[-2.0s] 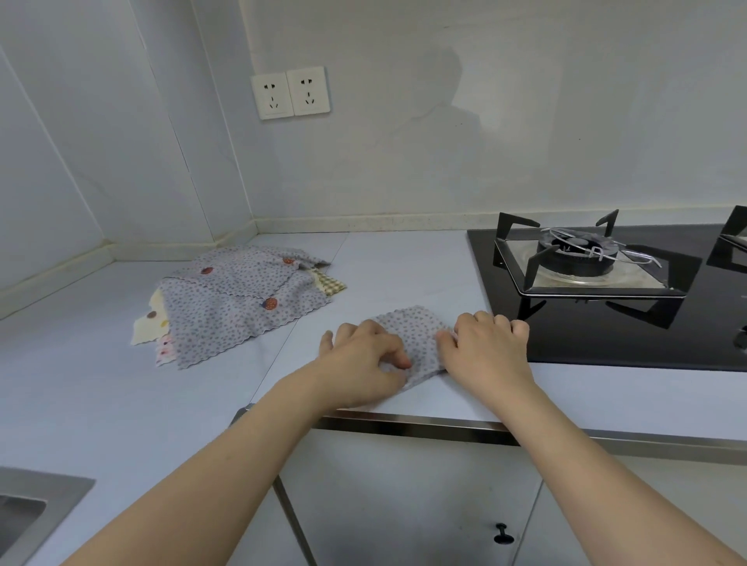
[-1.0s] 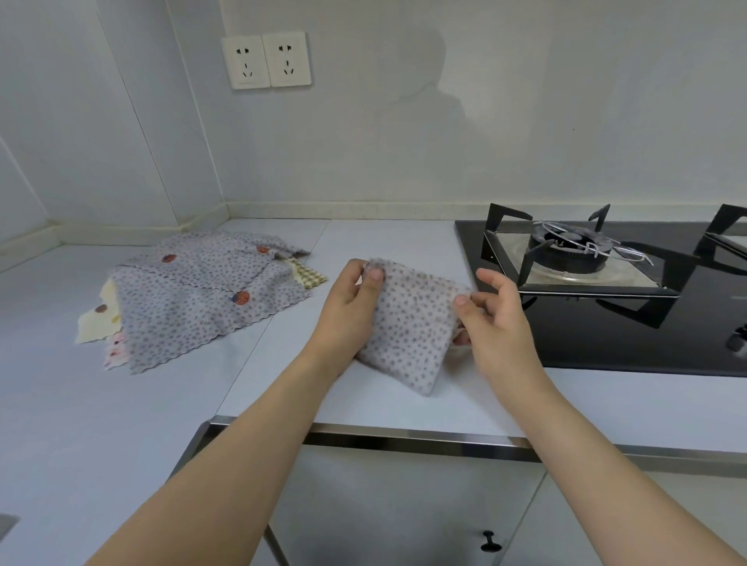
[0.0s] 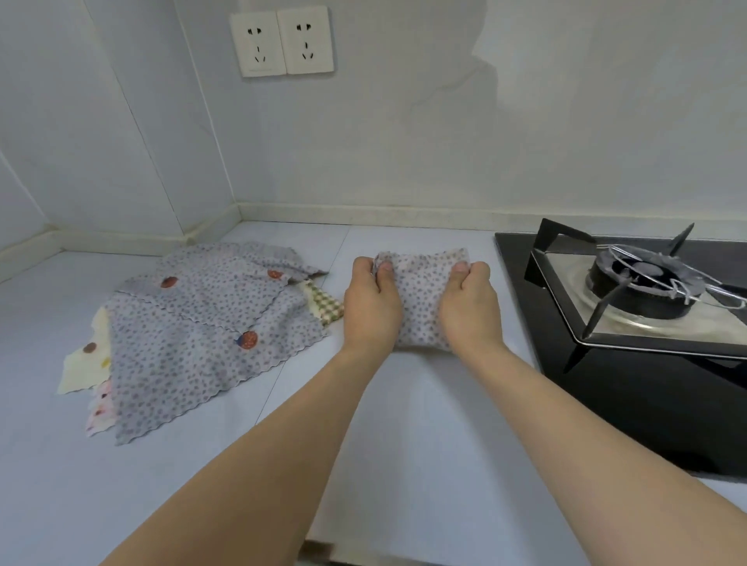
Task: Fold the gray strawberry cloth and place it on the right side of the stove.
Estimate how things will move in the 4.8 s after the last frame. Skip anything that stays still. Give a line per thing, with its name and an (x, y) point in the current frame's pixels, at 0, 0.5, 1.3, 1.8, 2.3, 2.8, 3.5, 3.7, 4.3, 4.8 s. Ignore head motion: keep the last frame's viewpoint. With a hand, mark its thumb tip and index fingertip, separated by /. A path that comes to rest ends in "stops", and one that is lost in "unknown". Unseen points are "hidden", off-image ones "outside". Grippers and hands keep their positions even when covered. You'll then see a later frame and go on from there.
gray strawberry-print cloth: (420, 298) (513, 231) outside outside outside outside outside stops
left hand: (382, 259)/(384, 277) (468, 148)/(470, 173) outside outside outside outside outside outside outside outside
right hand: (466, 260)/(459, 278) (585, 148)/(570, 185) outside outside outside outside outside outside outside outside

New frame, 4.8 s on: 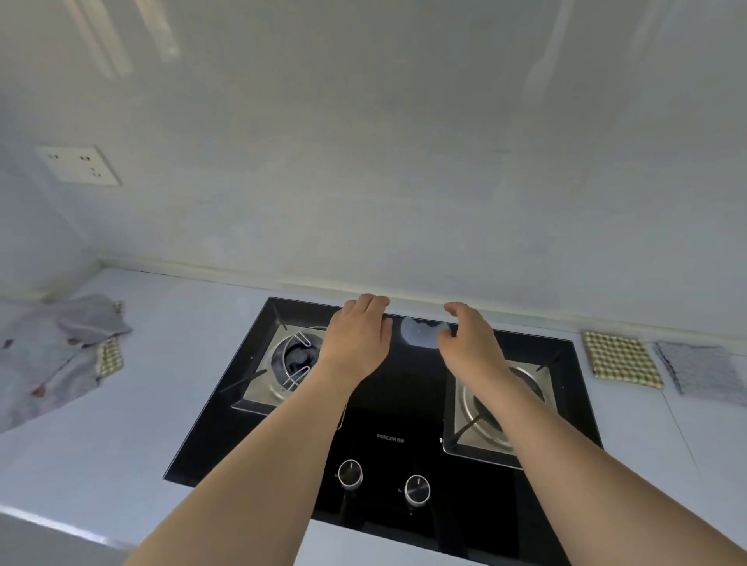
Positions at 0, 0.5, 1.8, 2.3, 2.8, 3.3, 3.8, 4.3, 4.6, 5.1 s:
gray strawberry-print cloth: (53, 336) (53, 336) outside outside outside outside (2, 490) outside stops
left hand: (385, 316)/(384, 298) (248, 304)/(253, 290) (62, 369)/(64, 357) outside outside outside (13, 466)/(31, 462) (23, 466)/(44, 454) (44, 468)/(52, 468) (28, 467)/(41, 459)
right hand: (439, 326)/(444, 301) (297, 318)/(304, 293) (84, 357)/(82, 341) (59, 344)/(61, 339) outside (54, 381)/(45, 380) (123, 459)/(115, 458) (109, 471)/(101, 470) (85, 488)/(92, 469) (109, 456)/(115, 457)

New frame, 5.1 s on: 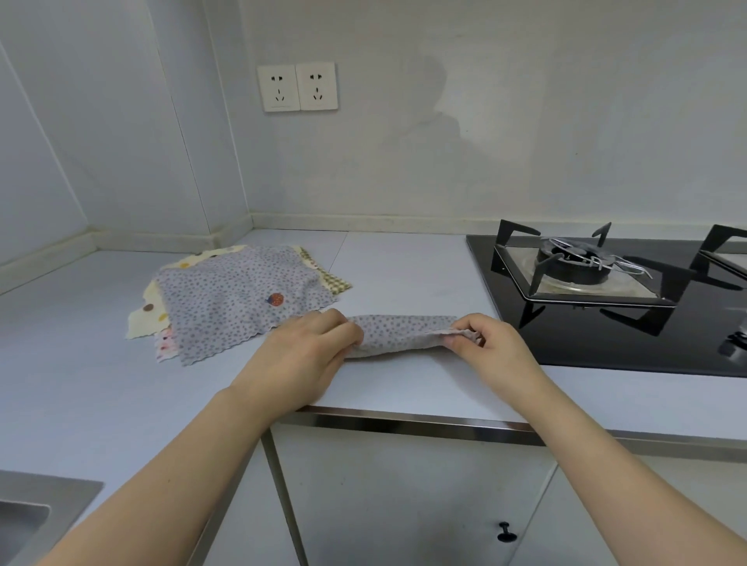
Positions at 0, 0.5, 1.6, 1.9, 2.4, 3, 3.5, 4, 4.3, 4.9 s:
gray strawberry-print cloth: (399, 333) (391, 336) (419, 323) (390, 310) (380, 317) (389, 328) (413, 329) (411, 352) (398, 353) (393, 359)
left hand: (346, 346)/(352, 342) (360, 368)/(370, 370) (319, 302)/(326, 307) (304, 264)/(302, 274) (304, 261)/(296, 271) (308, 272)/(293, 289) (322, 281)/(324, 282) (336, 315)/(319, 330) (331, 326)/(323, 335) (330, 329)/(325, 336)
right hand: (443, 335)/(447, 338) (452, 337)/(454, 335) (488, 296)/(504, 302) (491, 277)/(497, 281) (483, 299)/(486, 297) (494, 289)/(493, 302) (518, 267)/(516, 288) (489, 296)/(488, 309) (453, 300)/(448, 293) (395, 320)/(389, 310)

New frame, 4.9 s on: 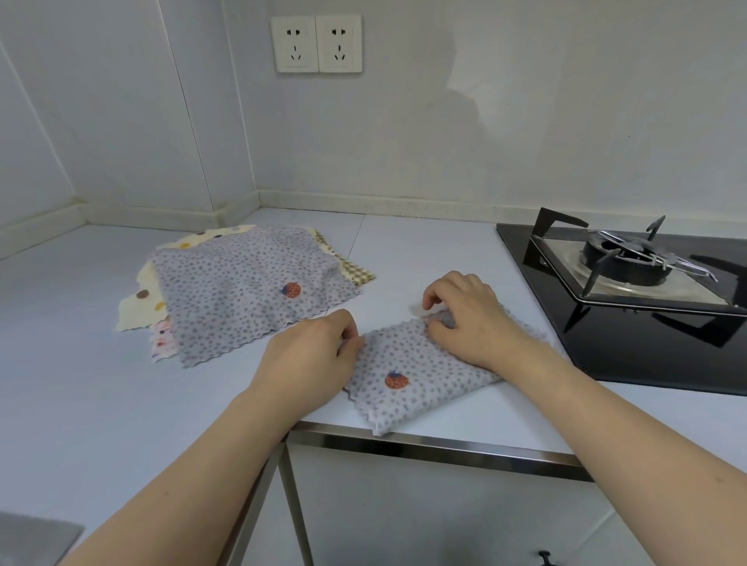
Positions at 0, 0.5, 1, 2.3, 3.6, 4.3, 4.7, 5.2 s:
gray strawberry-print cloth: (430, 366) (428, 366) (429, 365) (438, 356) (449, 350) (436, 355) (440, 358) (467, 336)
left hand: (359, 329)/(352, 338) (360, 330)/(353, 337) (360, 330)/(352, 337) (404, 342)/(410, 332) (429, 321)/(417, 326) (324, 348)/(349, 341) (337, 410)/(365, 358) (446, 300)/(429, 320)
right hand: (430, 320)/(423, 308) (429, 320)/(428, 318) (429, 321)/(429, 321) (454, 298)/(442, 301) (467, 304)/(462, 293) (409, 376)/(400, 335) (405, 387)/(413, 403) (519, 321)/(516, 336)

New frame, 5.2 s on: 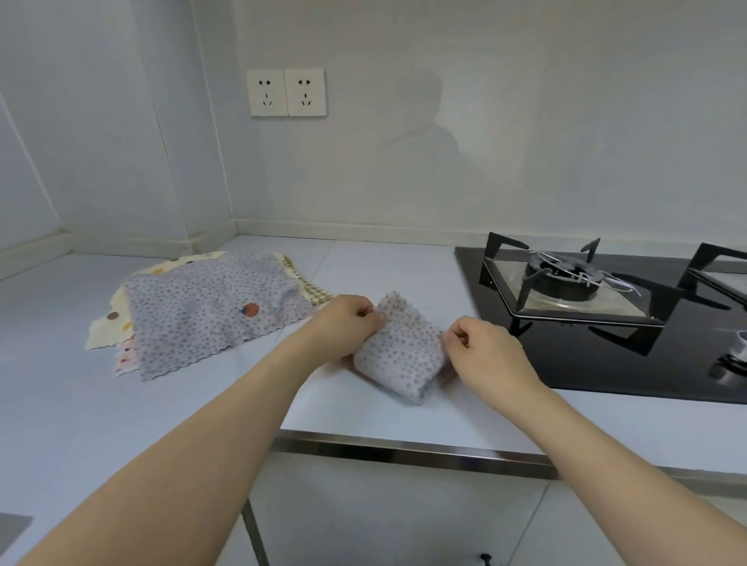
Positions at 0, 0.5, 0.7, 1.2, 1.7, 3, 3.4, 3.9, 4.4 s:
gray strawberry-print cloth: (403, 348) (414, 353) (418, 355) (409, 344) (414, 357) (425, 341) (413, 324) (397, 266) (529, 211)
left hand: (384, 315)/(369, 334) (397, 331)/(388, 319) (443, 385)/(413, 363) (424, 370)/(399, 354) (405, 355)/(408, 368) (413, 293)/(399, 312) (384, 279)/(385, 302) (368, 225)/(366, 246) (506, 129)/(502, 149)
right hand: (448, 332)/(447, 347) (458, 337)/(460, 344) (461, 339)/(460, 342) (462, 339)/(462, 345) (470, 342)/(465, 341) (471, 322)/(493, 289) (434, 313)/(428, 314) (428, 240)/(421, 251) (577, 176)/(562, 189)

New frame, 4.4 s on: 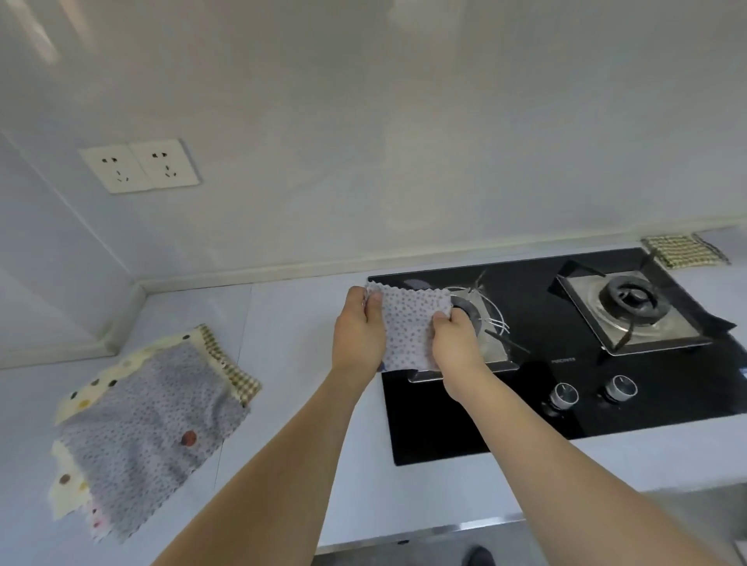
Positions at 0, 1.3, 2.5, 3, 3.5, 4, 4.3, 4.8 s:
gray strawberry-print cloth: (409, 328) (734, 262) (722, 252) (725, 245) (725, 245) (725, 245) hidden hidden
left hand: (374, 289)/(372, 311) (743, 224)/(743, 232) (725, 230)/(716, 230) outside/(734, 225) (682, 235)/(663, 222) (567, 253)/(547, 237) (478, 263)/(462, 247) (334, 293)/(326, 276)
right hand: (440, 314)/(433, 310) outside outside outside (721, 230)/(707, 209) (618, 242)/(608, 219) (532, 250)/(520, 227) (390, 275)/(380, 251)

